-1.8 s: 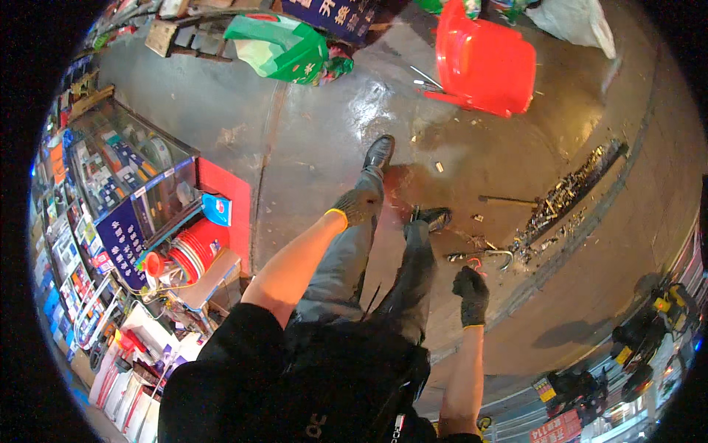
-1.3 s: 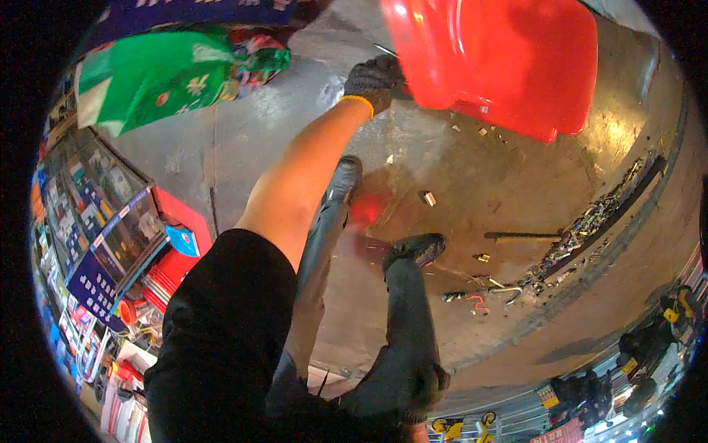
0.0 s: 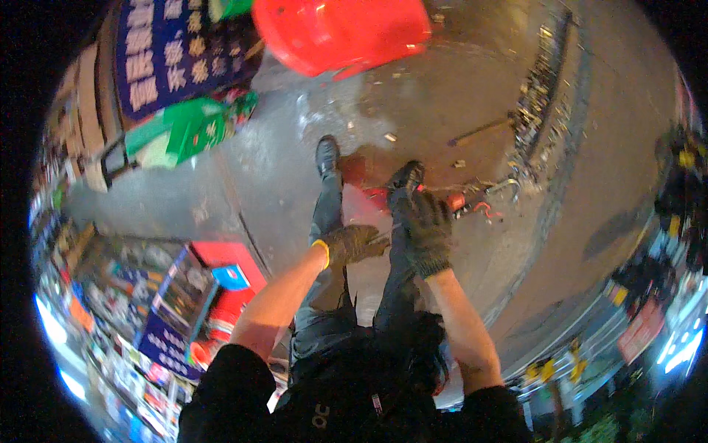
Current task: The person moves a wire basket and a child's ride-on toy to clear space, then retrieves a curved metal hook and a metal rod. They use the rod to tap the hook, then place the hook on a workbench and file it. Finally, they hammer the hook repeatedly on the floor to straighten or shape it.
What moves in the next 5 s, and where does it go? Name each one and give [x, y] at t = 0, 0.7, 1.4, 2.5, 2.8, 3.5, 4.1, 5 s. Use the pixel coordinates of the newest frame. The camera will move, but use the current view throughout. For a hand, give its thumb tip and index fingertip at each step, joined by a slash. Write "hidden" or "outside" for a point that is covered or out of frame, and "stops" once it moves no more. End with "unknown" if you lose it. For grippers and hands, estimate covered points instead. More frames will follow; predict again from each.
curved chrome metal pipe (hook): [503, 184] [503, 184] [503, 184] [507, 181] [533, 191] [621, 361] outside outside
long screwdriver with red handle: [426, 202] [465, 329] [503, 339] [491, 192] [530, 203] outside outside outside
left hand: [380, 250]/[375, 245] [438, 236]/[430, 236] [448, 234]/[435, 222] [482, 205]/[478, 213] [495, 210]/[489, 213] [588, 352]/[589, 327] outside outside
right hand: [407, 225]/[410, 206] [432, 318]/[432, 321] [460, 311]/[454, 315] [491, 183]/[487, 188] [517, 201]/[514, 198] [596, 396]/[588, 377] outside outside

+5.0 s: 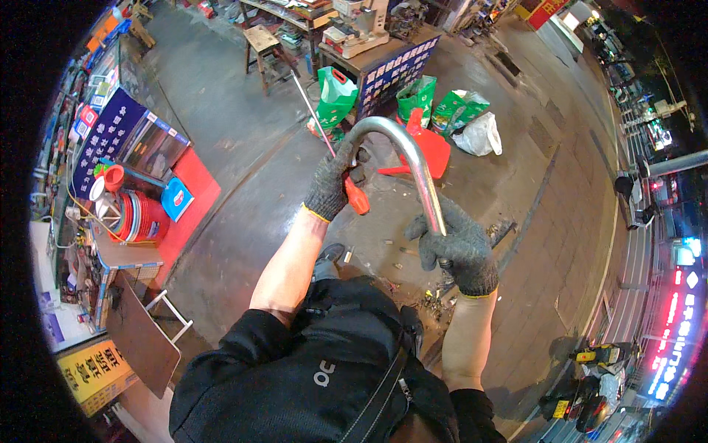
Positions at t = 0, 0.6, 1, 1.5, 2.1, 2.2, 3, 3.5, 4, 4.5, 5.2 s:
curved chrome metal pipe (hook): [409, 148] [383, 140] [376, 133] [361, 136] [357, 143] [358, 150] [428, 126] [429, 93] [429, 66] [368, 51] [317, 43]
long screwdriver with red handle: [331, 150] [316, 154] [304, 155] [263, 170] [266, 180] [269, 182] [245, 159] [260, 206] [285, 196] [306, 43] [267, 49]
left hand: [349, 146]/[360, 140] [332, 151]/[344, 148] [321, 149]/[333, 147] [284, 165]/[299, 167] [282, 176]/[300, 177] [284, 178]/[301, 180] [255, 153]/[265, 160] [269, 209]/[271, 219] [295, 201]/[297, 213] [321, 49]/[311, 46] [287, 51]/[283, 48]
right hand: [434, 239]/[420, 197] [403, 214]/[388, 182] [399, 214]/[392, 189] [421, 201]/[404, 188] [412, 216]/[404, 192] [412, 210]/[400, 197] [446, 156]/[432, 160] [442, 100]/[437, 103] [452, 70]/[446, 74] [415, 44]/[402, 48] outside/[355, 5]

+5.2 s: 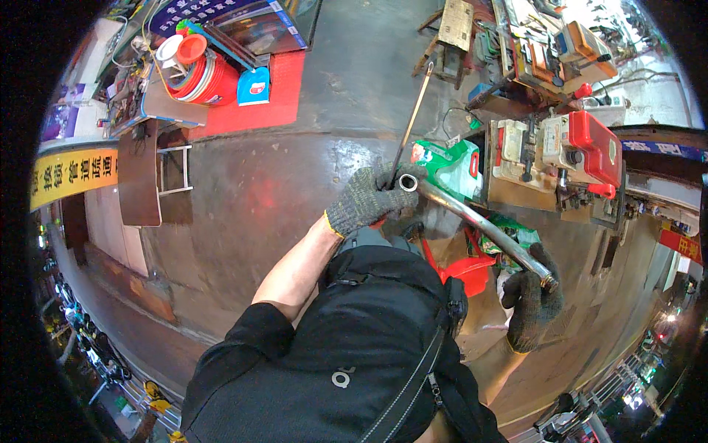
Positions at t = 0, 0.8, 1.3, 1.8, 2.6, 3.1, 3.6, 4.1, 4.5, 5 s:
curved chrome metal pipe (hook): [459, 208] [436, 243] [352, 161] [342, 83] outside outside outside outside stops
long screwdriver with red handle: [398, 155] [372, 149] [349, 129] [339, 58] outside [524, 29] [538, 25] stops
flat metal file with black and yellow handle: hidden hidden hidden hidden hidden hidden [547, 43] [542, 49] [534, 43] [507, 1]
left hand: [409, 205]/[417, 176] [388, 181]/[396, 176] [356, 140]/[366, 128] [350, 67]/[355, 70] outside outside outside outside/[496, 1] stops
right hand: [533, 271]/[537, 249] [546, 255]/[535, 241] [482, 159]/[463, 156] [398, 94]/[390, 97] [427, 12]/[421, 21] [501, 27]/[501, 34] [532, 36]/[540, 46] [527, 45]/[539, 54] [532, 38]/[533, 48] [506, 2]/[502, 5]

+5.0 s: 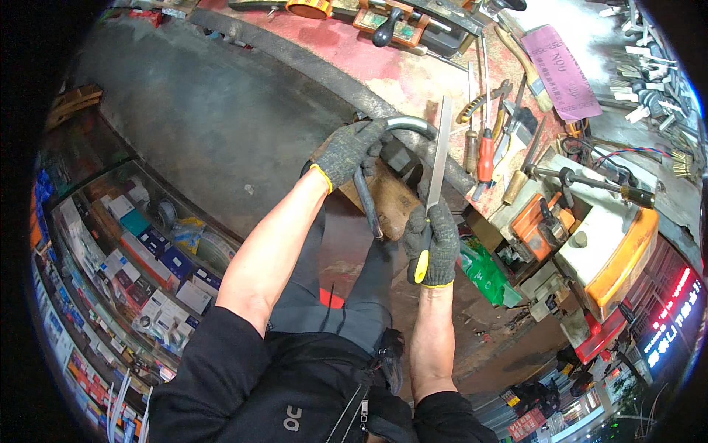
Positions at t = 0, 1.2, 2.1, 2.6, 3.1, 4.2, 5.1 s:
flat metal file with black and yellow handle: [434, 194] [420, 161] [407, 190] [420, 140] [407, 190] [420, 150] [413, 188]
left hand: [382, 124]/[387, 139] [398, 123]/[394, 130] [399, 126]/[394, 134] [399, 125]/[394, 129] [395, 126]/[391, 135] [399, 130]/[393, 131] [393, 128]/[387, 136]
right hand: [436, 205]/[424, 188] [410, 195]/[424, 162] [402, 204]/[417, 171] [401, 192]/[418, 157] [402, 208]/[413, 176] [414, 176]/[425, 157] [411, 187]/[424, 167]

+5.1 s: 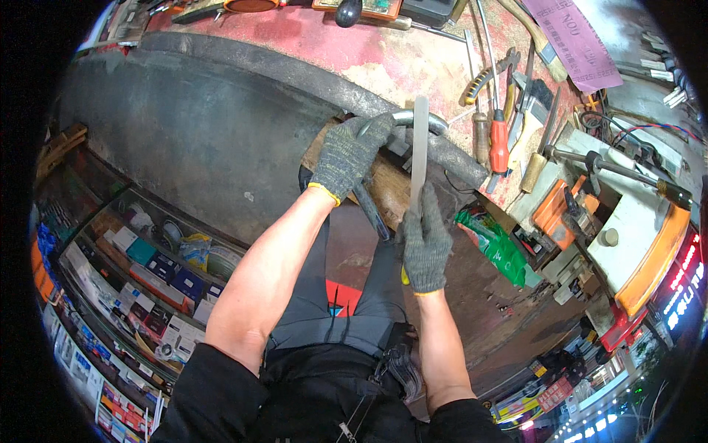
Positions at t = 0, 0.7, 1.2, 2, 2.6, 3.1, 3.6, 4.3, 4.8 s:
curved chrome metal pipe (hook): [361, 138] [360, 138] [357, 139] [355, 141] [362, 143] [424, 130] [473, 128] [456, 152] [392, 179]
flat metal file with black and yellow handle: [417, 190] [416, 199] [455, 224] [539, 143] [533, 147] stops
left hand: [385, 121]/[380, 130] [387, 122]/[379, 129] [386, 118]/[381, 137] [386, 115]/[385, 142] [387, 125]/[386, 135] [470, 111]/[454, 141] [532, 113]/[514, 139] [507, 132]/[495, 164] [421, 150]/[425, 178]
right hand: [415, 188]/[428, 162] [413, 190]/[429, 162] [437, 256]/[457, 231] [518, 165]/[538, 147] [461, 148]/[475, 128] [528, 139]/[540, 119] [585, 158]/[599, 136] [564, 171]/[579, 150] [526, 171]/[532, 154]

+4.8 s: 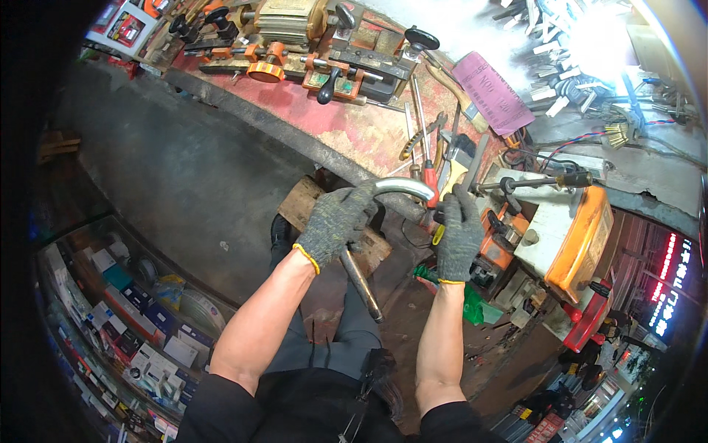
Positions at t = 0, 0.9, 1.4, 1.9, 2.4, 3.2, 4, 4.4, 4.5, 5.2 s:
curved chrome metal pipe (hook): [348, 208] [309, 285] [383, 367] [457, 422] [467, 418] outside outside [411, 431] [409, 436] outside
long screwdriver with red handle: [426, 150] [436, 328] [430, 382] [457, 437] outside outside outside outside outside hidden
left hand: [368, 187]/[372, 209] [324, 266]/[334, 280] [417, 367]/[404, 364] [474, 422]/[463, 418] [482, 415]/[470, 417] outside outside [404, 430]/[408, 430] [401, 436]/[405, 434] outside
right hand: [449, 200]/[456, 188] [413, 337]/[417, 333] [393, 387]/[399, 381] [433, 435]/[433, 431] [423, 442]/[422, 438] outside outside outside outside outside

